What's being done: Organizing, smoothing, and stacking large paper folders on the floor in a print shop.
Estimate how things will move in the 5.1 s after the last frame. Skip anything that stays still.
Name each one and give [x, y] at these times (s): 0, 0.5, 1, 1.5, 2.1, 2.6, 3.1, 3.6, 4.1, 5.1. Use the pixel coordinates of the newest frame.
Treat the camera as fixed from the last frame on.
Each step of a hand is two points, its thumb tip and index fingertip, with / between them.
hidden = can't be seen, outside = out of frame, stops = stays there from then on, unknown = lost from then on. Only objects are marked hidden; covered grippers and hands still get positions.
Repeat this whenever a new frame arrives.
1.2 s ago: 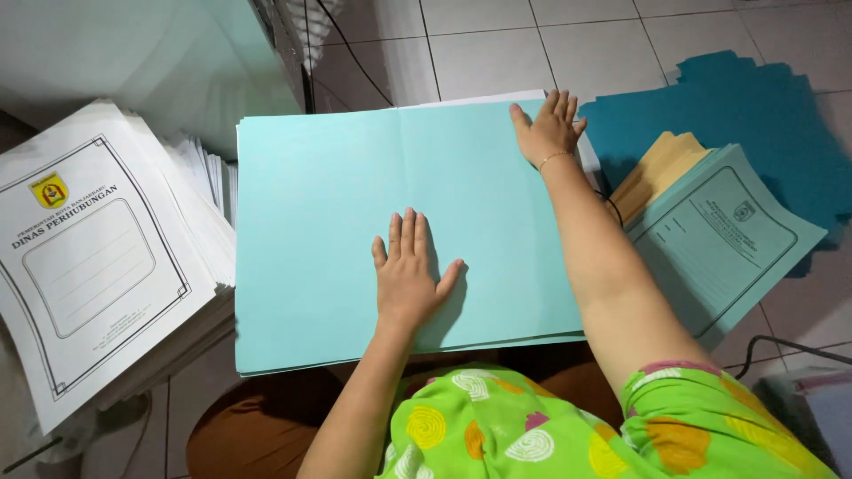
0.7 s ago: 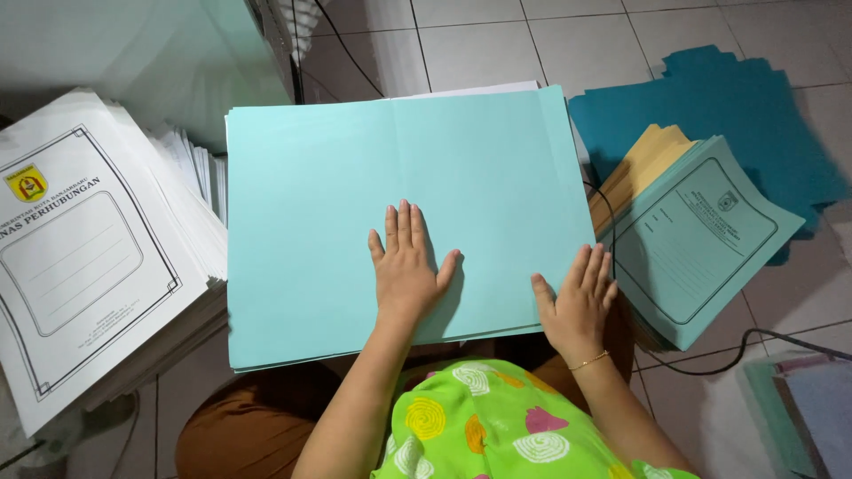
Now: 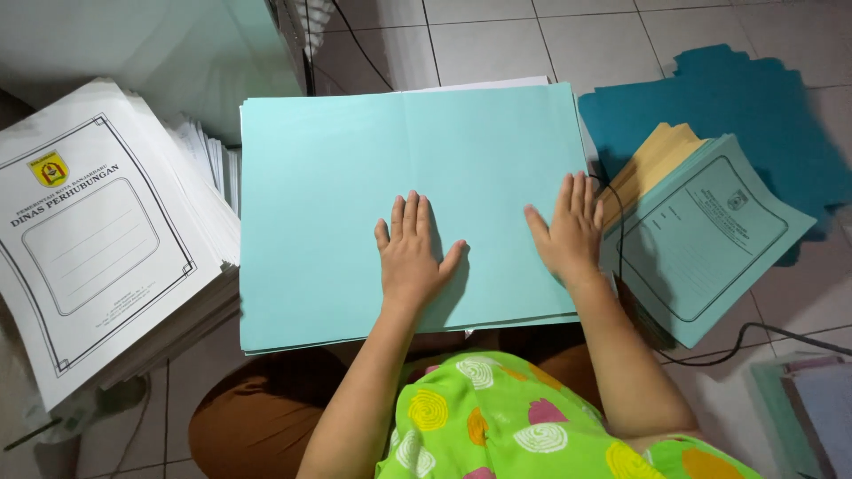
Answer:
left hand: [463, 242]/[424, 201] [420, 242]/[424, 204] [421, 240]/[425, 205] [427, 240]/[427, 212] [426, 239]/[427, 215] [434, 237]/[428, 215] [436, 233]/[408, 198] stops
right hand: [526, 205]/[568, 178] [453, 307]/[461, 261] [437, 310]/[454, 260] [530, 211]/[569, 184] [533, 198]/[573, 174] [514, 139]/[557, 118] [538, 238]/[581, 211] [471, 314]/[478, 267] [440, 337]/[444, 279] [534, 196]/[572, 167]

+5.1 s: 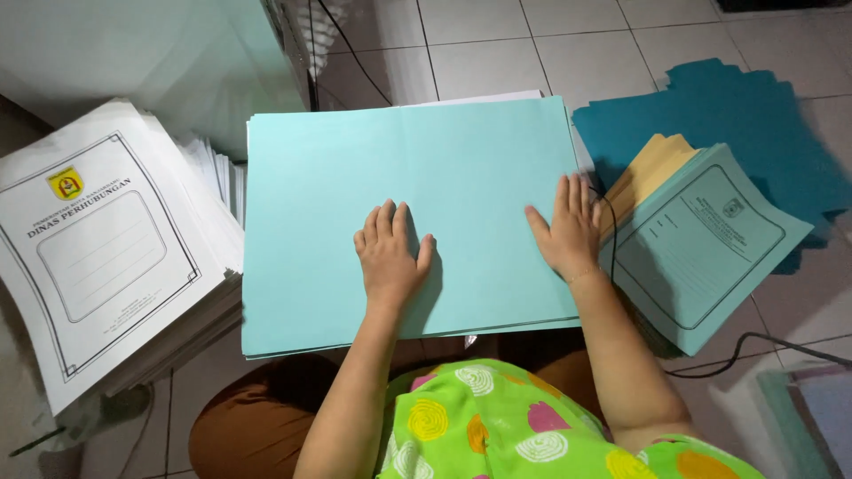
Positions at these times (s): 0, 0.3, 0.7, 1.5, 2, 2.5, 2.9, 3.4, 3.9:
left hand: [430, 238]/[403, 207] [430, 237]/[404, 207] [429, 237]/[404, 207] [425, 235]/[405, 209] [425, 233]/[407, 209] [462, 260]/[439, 210] [441, 161]/[417, 123] [459, 317]/[471, 262] [457, 169]/[423, 138]
right hand: [525, 205]/[563, 177] [528, 241]/[569, 211] [506, 128]/[540, 103] [472, 310]/[487, 264] [439, 344]/[438, 291] [531, 232]/[557, 202] [522, 217]/[553, 186] stops

